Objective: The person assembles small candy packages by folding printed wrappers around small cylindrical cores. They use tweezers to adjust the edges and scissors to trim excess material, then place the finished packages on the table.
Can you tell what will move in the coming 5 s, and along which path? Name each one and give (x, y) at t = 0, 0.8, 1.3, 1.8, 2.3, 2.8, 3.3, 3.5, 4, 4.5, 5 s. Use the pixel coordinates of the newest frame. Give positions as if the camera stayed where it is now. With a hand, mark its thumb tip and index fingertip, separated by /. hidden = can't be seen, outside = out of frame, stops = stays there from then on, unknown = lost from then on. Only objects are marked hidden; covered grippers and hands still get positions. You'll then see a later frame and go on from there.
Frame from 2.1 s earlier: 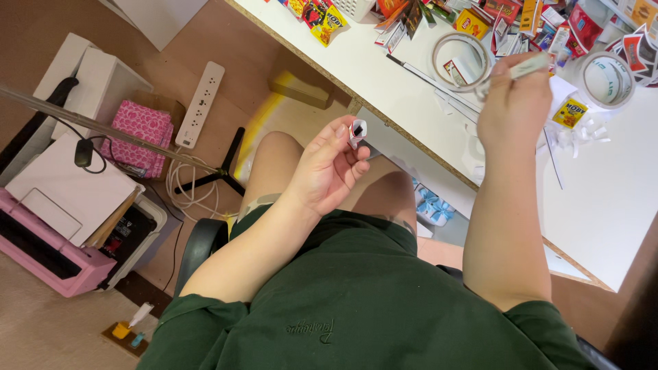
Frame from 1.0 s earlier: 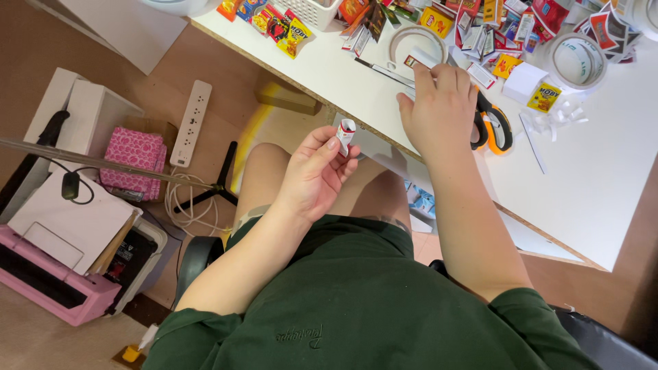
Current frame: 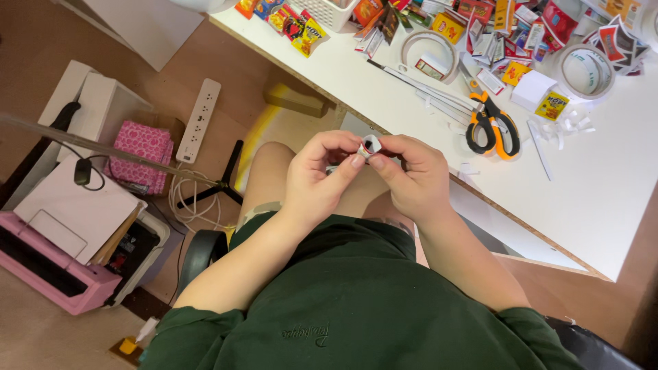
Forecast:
miniature red Lay's packet: (368, 148) (366, 158) (366, 181) (371, 171) (367, 175) (366, 176) (361, 176) (358, 179) (365, 176) (365, 174) (351, 165)
left hand: (363, 159)/(357, 148) (357, 163)/(357, 155) (359, 182)/(363, 159) (369, 181)/(364, 162) (364, 173)/(364, 160) (360, 171)/(366, 166) (354, 169)/(351, 175) (354, 166)/(354, 176) (359, 181)/(370, 186) (360, 184)/(367, 178) (352, 175)/(347, 151)
right hand: (373, 156)/(371, 147) (374, 159)/(375, 151) (373, 186)/(369, 172) (377, 172)/(380, 162) (370, 176)/(373, 166) (369, 175)/(374, 168) (362, 170)/(364, 168) (364, 167)/(366, 172) (372, 167)/(367, 164) (394, 154)/(361, 159) (368, 160)/(365, 156)

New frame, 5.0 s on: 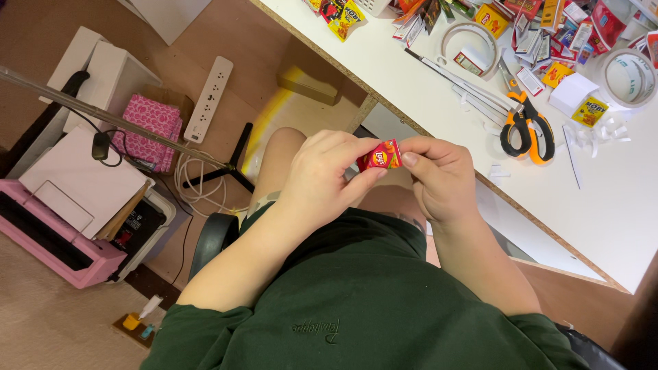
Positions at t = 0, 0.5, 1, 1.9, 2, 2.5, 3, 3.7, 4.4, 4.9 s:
miniature red Lay's packet: (380, 157) (395, 182) (380, 163) (381, 165) (379, 165) (379, 163) (377, 166) (382, 164) (381, 165) (391, 178)
left hand: (382, 168)/(380, 143) (393, 192)/(394, 169) (380, 165)/(377, 156) (372, 152)/(380, 170) (371, 152)/(379, 167) (385, 173)/(383, 145) (382, 175)/(379, 156) (384, 190)/(365, 139) (373, 171)/(367, 160) (381, 182)/(380, 179)
right hand: (398, 154)/(395, 149) (403, 143)/(396, 153) (389, 159)/(389, 159) (391, 164)/(393, 168) (388, 165)/(391, 170) (393, 160)/(395, 163) (390, 160)/(392, 163) (399, 163)/(400, 162) (382, 173)/(388, 170) (378, 179)/(383, 174)

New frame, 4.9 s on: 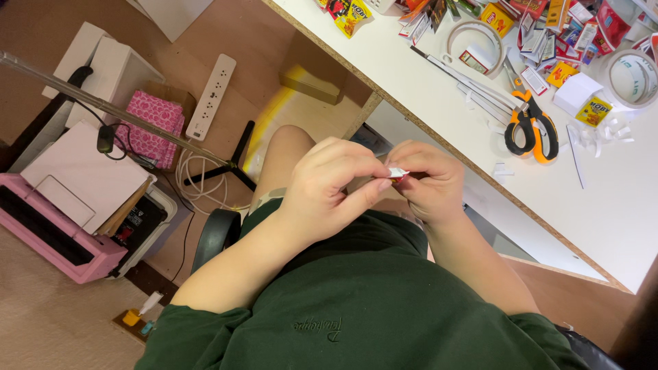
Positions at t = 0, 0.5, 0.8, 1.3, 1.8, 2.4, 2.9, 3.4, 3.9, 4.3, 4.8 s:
miniature red Lay's packet: (397, 175) (390, 169) (386, 173) (386, 176) (383, 174) (373, 177) (369, 186) (373, 169) (370, 178) stops
left hand: (388, 178)/(388, 175) (369, 165)/(366, 165) (368, 169)/(359, 174) (369, 174)/(361, 182) (368, 165)/(359, 172) (370, 173)/(365, 175) (370, 169)/(365, 173) (369, 177)/(371, 169) (363, 167)/(365, 165) stops
right hand: (383, 176)/(389, 172) (394, 175)/(399, 177) (390, 178)/(397, 182) (390, 179)/(399, 185) (388, 176)/(395, 187) (378, 174)/(377, 170) (372, 176)/(380, 186) (388, 165)/(389, 177) (372, 185)/(383, 198) (372, 187)/(375, 198) (378, 189)/(369, 203)

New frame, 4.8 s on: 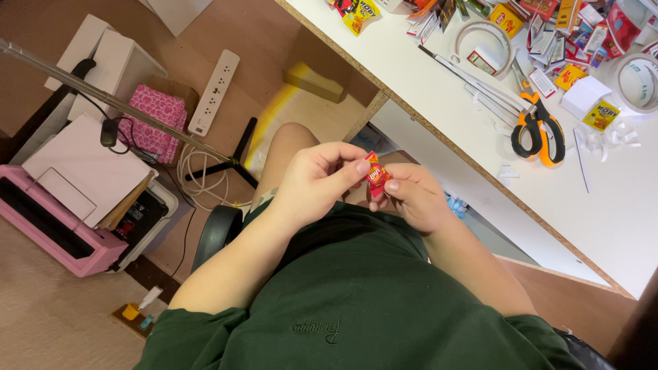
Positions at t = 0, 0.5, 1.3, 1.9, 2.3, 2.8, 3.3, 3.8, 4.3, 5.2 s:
miniature red Lay's packet: (375, 175) (370, 186) (375, 182) (376, 172) (382, 173) (386, 162) (392, 151) (424, 161) (408, 160) (392, 160)
orange and black scissors: (535, 116) (535, 116) (535, 116) (535, 116) (535, 116) (535, 116) (535, 116) (543, 108) (550, 109) (546, 119)
left hand: (367, 164)/(371, 159) (370, 199)/(382, 170) (371, 189)/(381, 178) (378, 159)/(378, 150) (378, 163)/(377, 160) (392, 163)/(396, 153) (393, 154)/(400, 143) (429, 168)/(420, 156) (415, 166)/(416, 152) (397, 166)/(398, 151)
right hand: (382, 188)/(373, 202) (378, 204)/(373, 219) (374, 202)/(368, 208) (370, 186)/(377, 202) (371, 187)/(375, 204) (381, 176)/(387, 196) (522, 125)/(521, 117) (525, 134)/(539, 111) (535, 137)/(551, 113) (512, 155)/(526, 130)

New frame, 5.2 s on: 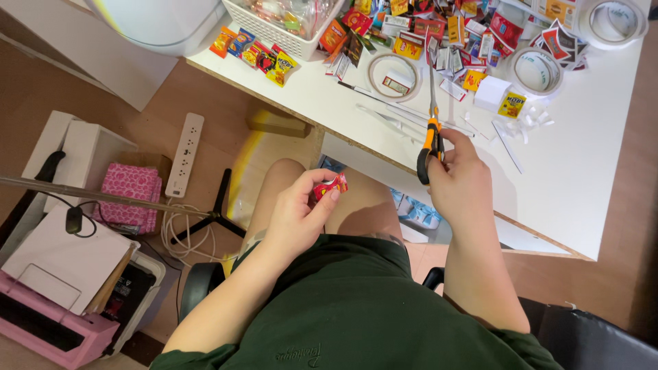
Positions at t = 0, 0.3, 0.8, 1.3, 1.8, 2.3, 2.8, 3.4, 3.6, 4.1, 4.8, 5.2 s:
miniature red Lay's packet: (330, 188) (324, 186) (289, 173) (235, 170) (215, 180) (217, 191) (216, 195) (214, 198) (212, 199) (245, 212) (241, 211) (239, 205)
orange and black scissors: (432, 128) (420, 130) (329, 179) (282, 201) (231, 235) (229, 246) (225, 249) (230, 247) (234, 243) (212, 178) (197, 177) (185, 169)
left hand: (335, 192)/(335, 178) (330, 191)/(329, 177) (290, 176)/(286, 158) (243, 176)/(225, 154) (223, 183)/(207, 165) (223, 196)/(206, 175) (229, 201)/(209, 181) (226, 203)/(208, 183) (225, 203)/(207, 183) (250, 218)/(237, 194) (243, 208)/(244, 210) (257, 227)/(230, 185)
right hand: (434, 159)/(441, 135) (423, 163)/(430, 136) (334, 221)/(342, 162) (304, 236)/(297, 195) (289, 262)/(265, 216) (285, 273)/(267, 220) (280, 270)/(266, 237) (284, 266)/(268, 222) (285, 265)/(271, 216) (265, 201)/(266, 151) (255, 206)/(245, 154) (249, 199)/(248, 151)

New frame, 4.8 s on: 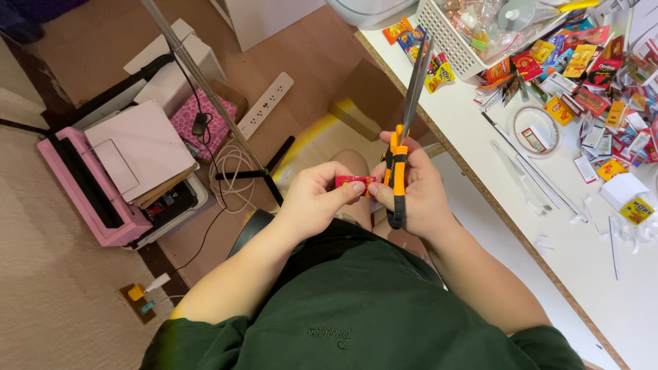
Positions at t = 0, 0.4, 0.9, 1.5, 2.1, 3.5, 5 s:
miniature red Lay's packet: (355, 185) (362, 180) (362, 190) (383, 188) (385, 162) (345, 149) (424, 82)
orange and black scissors: (399, 144) (409, 135) (401, 143) (426, 146) (409, 159) (367, 194) (453, 173)
left hand: (361, 184)/(358, 186) (373, 207)/(368, 160) (374, 198)/(366, 182) (387, 194)/(382, 183) (378, 163)/(382, 149) (353, 157)/(346, 137) (418, 93)/(417, 73)
right hand: (369, 187)/(382, 137) (377, 179)/(387, 136) (375, 186)/(381, 144) (392, 189)/(406, 144) (378, 193)/(396, 153) (360, 235)/(350, 200) (435, 199)/(432, 173)

